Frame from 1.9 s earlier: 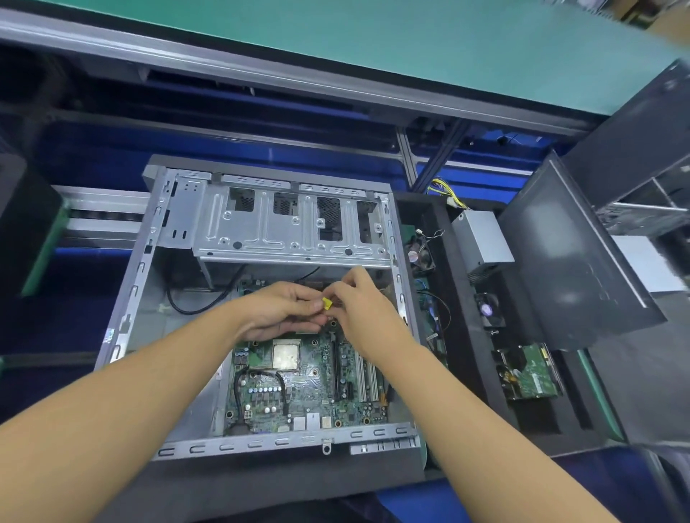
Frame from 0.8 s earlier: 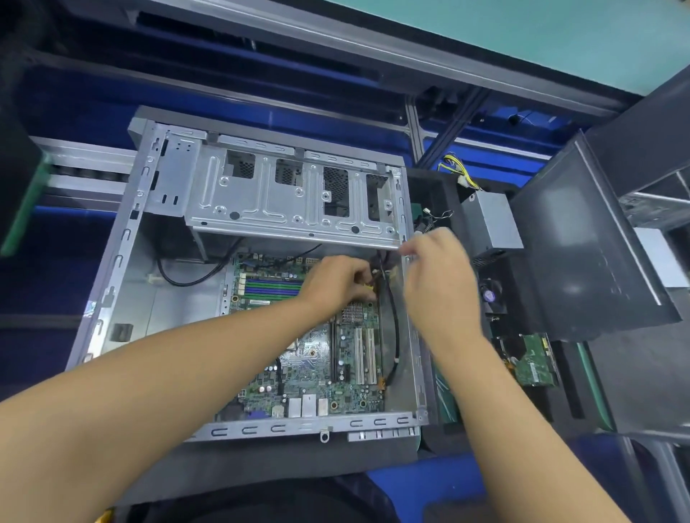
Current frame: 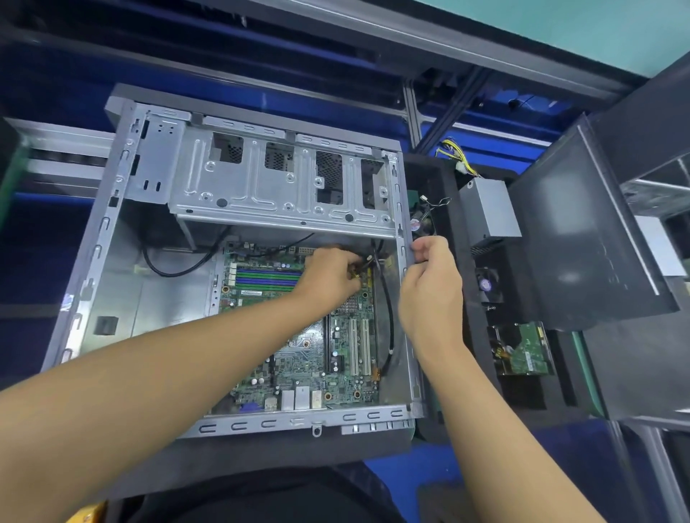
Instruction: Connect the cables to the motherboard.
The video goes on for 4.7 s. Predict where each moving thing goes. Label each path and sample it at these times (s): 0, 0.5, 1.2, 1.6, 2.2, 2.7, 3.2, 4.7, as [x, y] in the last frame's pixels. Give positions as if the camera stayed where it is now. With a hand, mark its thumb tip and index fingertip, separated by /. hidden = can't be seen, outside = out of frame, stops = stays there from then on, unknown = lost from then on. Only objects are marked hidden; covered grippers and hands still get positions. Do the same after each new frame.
black cable with yellow connector: [359, 267] [335, 259] [368, 276] [369, 278] [370, 277] [368, 278] stops
left hand: [356, 279]/[360, 271] [337, 266]/[333, 271] [367, 279]/[365, 279] [368, 281]/[367, 279] [368, 284]/[364, 284] [367, 282]/[363, 281] [371, 285]/[364, 284] [365, 273]/[365, 271]
right hand: [424, 266]/[413, 248] [424, 267]/[414, 248] [424, 269]/[414, 248] [424, 269]/[413, 248] [423, 269]/[412, 248] [423, 268]/[413, 248] [423, 269]/[413, 248] [387, 263]/[409, 233]

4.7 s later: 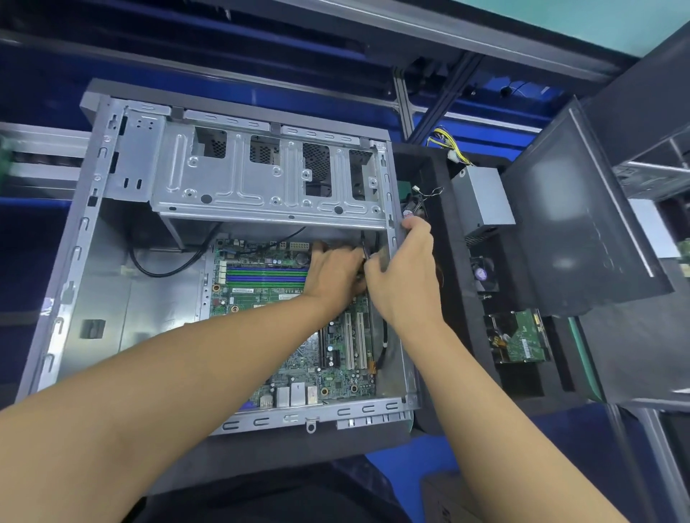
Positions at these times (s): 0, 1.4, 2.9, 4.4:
black cable with yellow connector: [360, 276] [361, 267] [325, 274] [331, 276]
left hand: [358, 267]/[358, 264] [361, 274]/[357, 273] [328, 266]/[339, 274] [331, 270]/[339, 275]

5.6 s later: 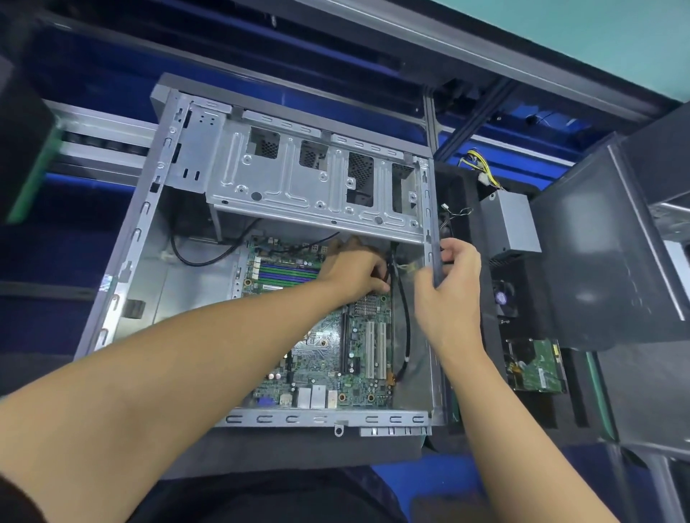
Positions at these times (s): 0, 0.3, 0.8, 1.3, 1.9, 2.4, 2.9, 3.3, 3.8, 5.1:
left hand: [390, 288]/[378, 283] [398, 290]/[381, 285] [400, 291]/[381, 286] [395, 302]/[382, 287] [392, 287]/[383, 284] [390, 290]/[380, 283] stops

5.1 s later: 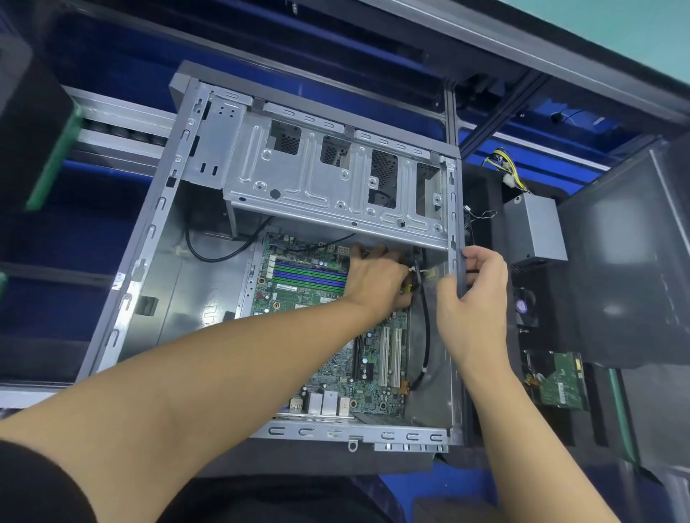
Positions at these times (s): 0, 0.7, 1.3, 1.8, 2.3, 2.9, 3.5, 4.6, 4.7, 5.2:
black cable with yellow connector: [409, 287] [410, 287] [409, 286] [406, 273] [410, 269] [406, 269] [404, 266] [409, 285] stops
left hand: [404, 297]/[396, 290] [400, 298]/[393, 284] [410, 297]/[399, 281] [426, 272]/[404, 282] [424, 274]/[406, 280] [417, 278]/[403, 281] [410, 269]/[396, 276] [407, 292]/[397, 289] [405, 295]/[398, 289] [403, 298]/[396, 284]

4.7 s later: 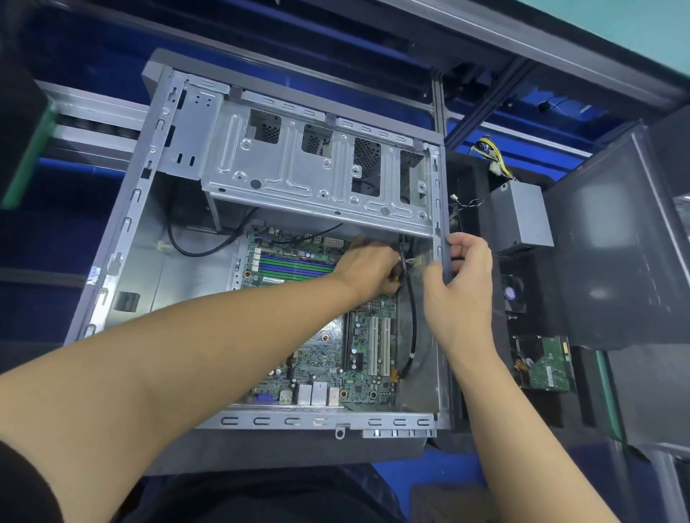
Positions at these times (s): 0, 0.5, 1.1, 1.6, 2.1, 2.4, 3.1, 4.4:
left hand: [394, 284]/[386, 278] [392, 287]/[384, 274] [398, 288]/[389, 273] [397, 281]/[390, 275] [398, 280]/[390, 274] [399, 282]/[392, 275] [393, 282]/[392, 272] [403, 285]/[407, 266]

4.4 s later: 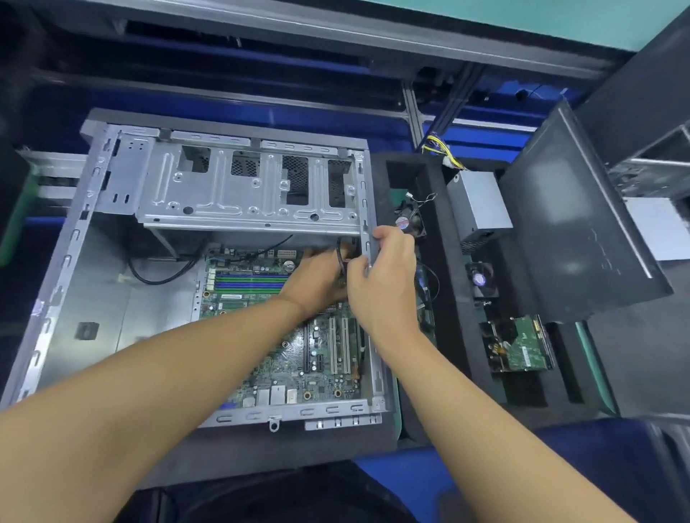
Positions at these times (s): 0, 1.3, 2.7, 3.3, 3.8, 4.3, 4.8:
black cable with white label: [219, 358] [219, 358] [183, 362] [182, 356] [171, 360] [193, 347] [189, 353]
left hand: [348, 284]/[350, 265] [210, 297]/[211, 292] [183, 392]/[194, 375] [200, 370]/[198, 360] [202, 366]/[205, 358] [200, 366]/[198, 356] [196, 369]/[201, 360]
right hand: [364, 257]/[373, 232] [262, 319]/[261, 320] [224, 386]/[219, 381] [225, 391]/[217, 375] [211, 377]/[187, 369] [241, 370]/[231, 366] [222, 383]/[226, 371]

